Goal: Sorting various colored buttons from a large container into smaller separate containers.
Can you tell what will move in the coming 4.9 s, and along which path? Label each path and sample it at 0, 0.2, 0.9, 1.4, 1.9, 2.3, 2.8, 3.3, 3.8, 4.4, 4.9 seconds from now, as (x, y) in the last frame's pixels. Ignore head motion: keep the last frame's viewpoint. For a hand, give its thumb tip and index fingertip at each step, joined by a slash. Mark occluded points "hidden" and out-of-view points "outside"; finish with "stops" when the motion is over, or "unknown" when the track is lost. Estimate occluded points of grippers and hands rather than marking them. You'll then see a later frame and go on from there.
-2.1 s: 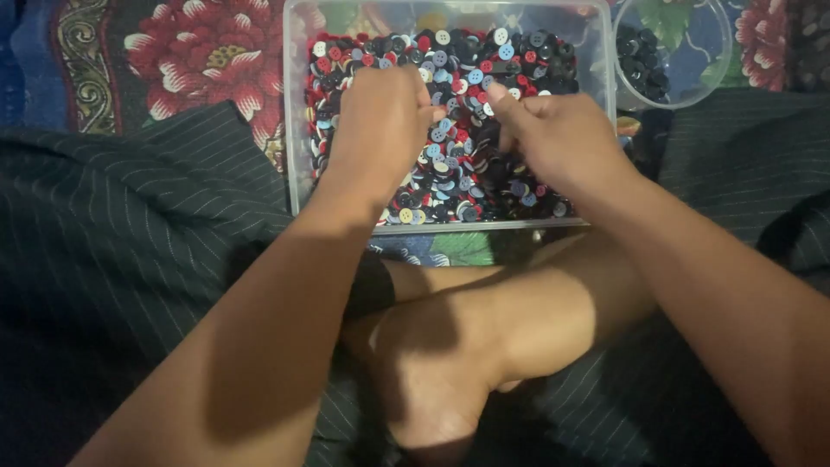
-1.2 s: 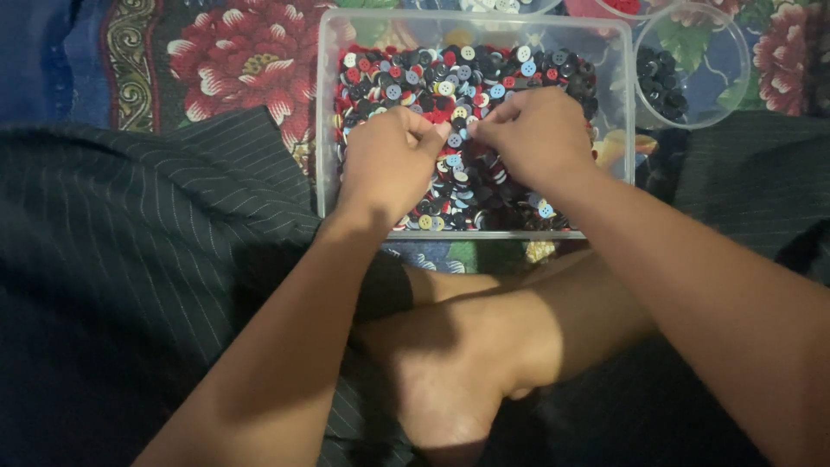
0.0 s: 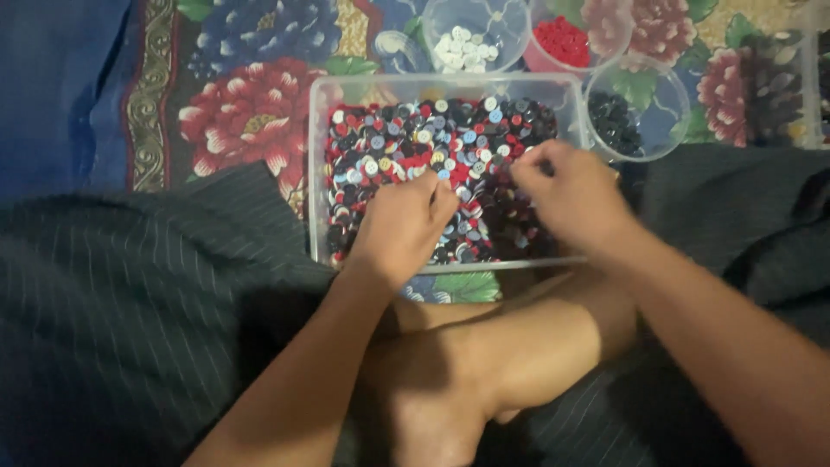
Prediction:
left hand: (450, 188)/(435, 213) (456, 189)/(432, 218) (458, 187)/(444, 203) (513, 156)/(489, 173) (616, 161)/(625, 108) (624, 149)/(653, 106) (633, 93)/(661, 65) (456, 180)/(445, 162) (449, 183)/(445, 168) (444, 198)/(443, 176) (488, 204)/(476, 205)
right hand: (517, 173)/(525, 180) (573, 126)/(571, 134) (631, 104)/(609, 100) (571, 187)/(574, 177) (553, 228)/(543, 214) (556, 228)/(548, 217) (545, 205)/(553, 202) (506, 185)/(479, 161) (512, 183)/(478, 150) (506, 190)/(493, 169) (518, 176)/(508, 152)

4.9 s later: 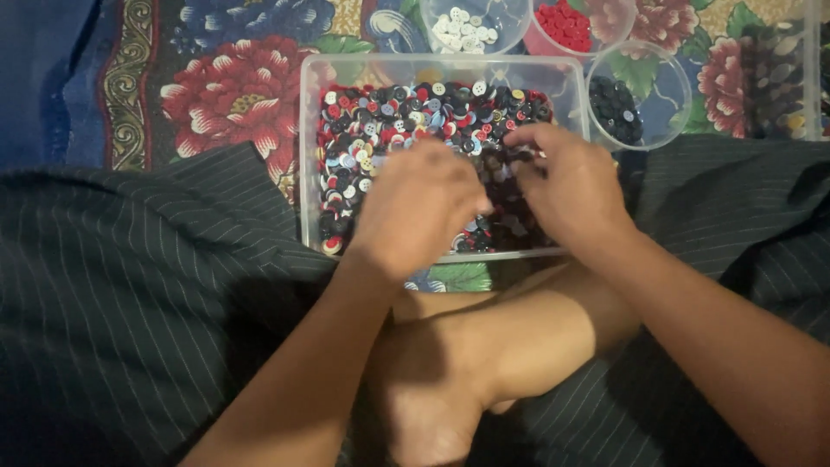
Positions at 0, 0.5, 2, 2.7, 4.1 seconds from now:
left hand: (489, 201)/(476, 202) (434, 176)/(447, 159) (429, 182)/(437, 146) (441, 193)/(437, 179) (430, 173)/(437, 179)
right hand: (518, 171)/(508, 147) (496, 197)/(475, 177) (525, 166)/(495, 137) (495, 178)/(490, 168) (497, 168)/(501, 164)

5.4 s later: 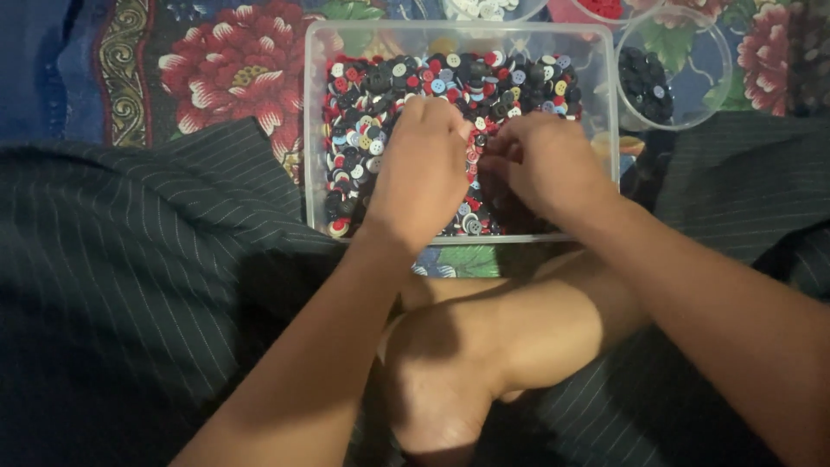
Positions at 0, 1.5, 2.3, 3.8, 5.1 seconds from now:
left hand: (463, 127)/(459, 136) (470, 163)/(464, 147) (448, 133)/(459, 147) (424, 126)/(431, 139) (440, 133)/(440, 156)
right hand: (494, 168)/(495, 156) (525, 135)/(521, 147) (511, 134)/(509, 147) (473, 151)/(489, 149) (505, 155)/(497, 153)

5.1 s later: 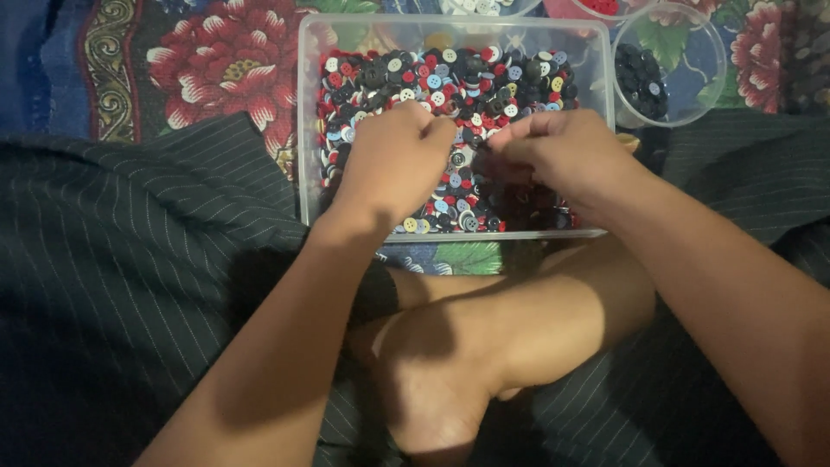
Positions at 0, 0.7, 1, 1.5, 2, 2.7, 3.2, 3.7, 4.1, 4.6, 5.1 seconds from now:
left hand: (441, 127)/(441, 151) (442, 120)/(425, 151) (424, 168)/(430, 176) (424, 122)/(410, 142) (414, 108)/(419, 148) (403, 121)/(431, 134) (429, 155)/(423, 160) (408, 147)/(409, 155) (424, 170)/(430, 165) (423, 169)/(421, 165) (428, 160)/(429, 173)
right hand: (505, 150)/(497, 149) (457, 182)/(462, 177) (489, 129)/(482, 142) (517, 137)/(499, 146) (443, 184)/(458, 173) (462, 180)/(463, 172) (503, 150)/(503, 152) (489, 132)/(505, 165) (464, 165)/(473, 168) (488, 153)/(493, 157) (493, 148)/(496, 153)

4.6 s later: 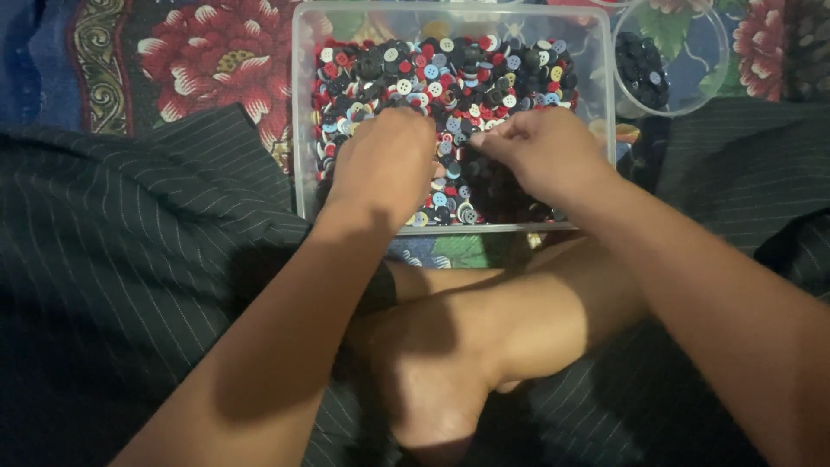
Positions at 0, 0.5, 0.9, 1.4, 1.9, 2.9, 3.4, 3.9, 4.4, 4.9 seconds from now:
left hand: (424, 159)/(421, 156) (428, 150)/(430, 164) (427, 121)/(411, 117) (428, 117)/(407, 109) (425, 130)/(403, 136) (421, 127)/(435, 125) (435, 106)/(399, 133) (421, 123)/(408, 111) (420, 86)/(416, 118) (387, 86)/(407, 125)
right hand: (490, 143)/(495, 148) (495, 139)/(498, 144) (531, 114)/(530, 130) (464, 127)/(485, 146) (484, 149)/(486, 149) (502, 130)/(487, 141) (468, 144)/(479, 151) (528, 120)/(508, 127) (487, 120)/(493, 129) (466, 155)/(469, 124)

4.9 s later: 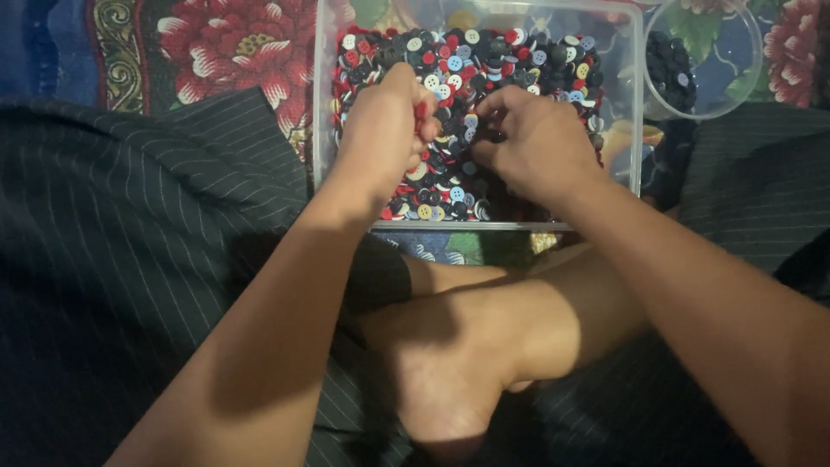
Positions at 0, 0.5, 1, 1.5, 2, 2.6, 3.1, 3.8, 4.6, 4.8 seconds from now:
handful of red buttons: hidden hidden hidden (523, 144) (529, 148) (544, 156) (581, 157) (576, 160) (566, 182) (572, 165)
handful of red buttons: (420, 117) hidden hidden hidden hidden hidden hidden (461, 139) hidden hidden
small black button: hidden hidden hidden hidden (514, 131) (514, 128) (544, 133) hidden hidden hidden
left hand: (407, 80)/(426, 120) (432, 72)/(445, 128) (447, 110)/(467, 123) (454, 111)/(467, 129) (455, 115)/(467, 133) (456, 117)/(468, 136) (479, 136)/(484, 153) (483, 142)/(482, 148) (501, 133)/(476, 169) (503, 149)/(472, 183)
right hand: (482, 153)/(485, 121) (498, 127)/(496, 131) (516, 115)/(512, 124) (523, 121)/(507, 112) (541, 138)/(508, 108) (526, 123)/(521, 134) (561, 126)/(550, 142) (557, 136)/(535, 151) (542, 157)/(530, 157) (557, 140)/(542, 136)

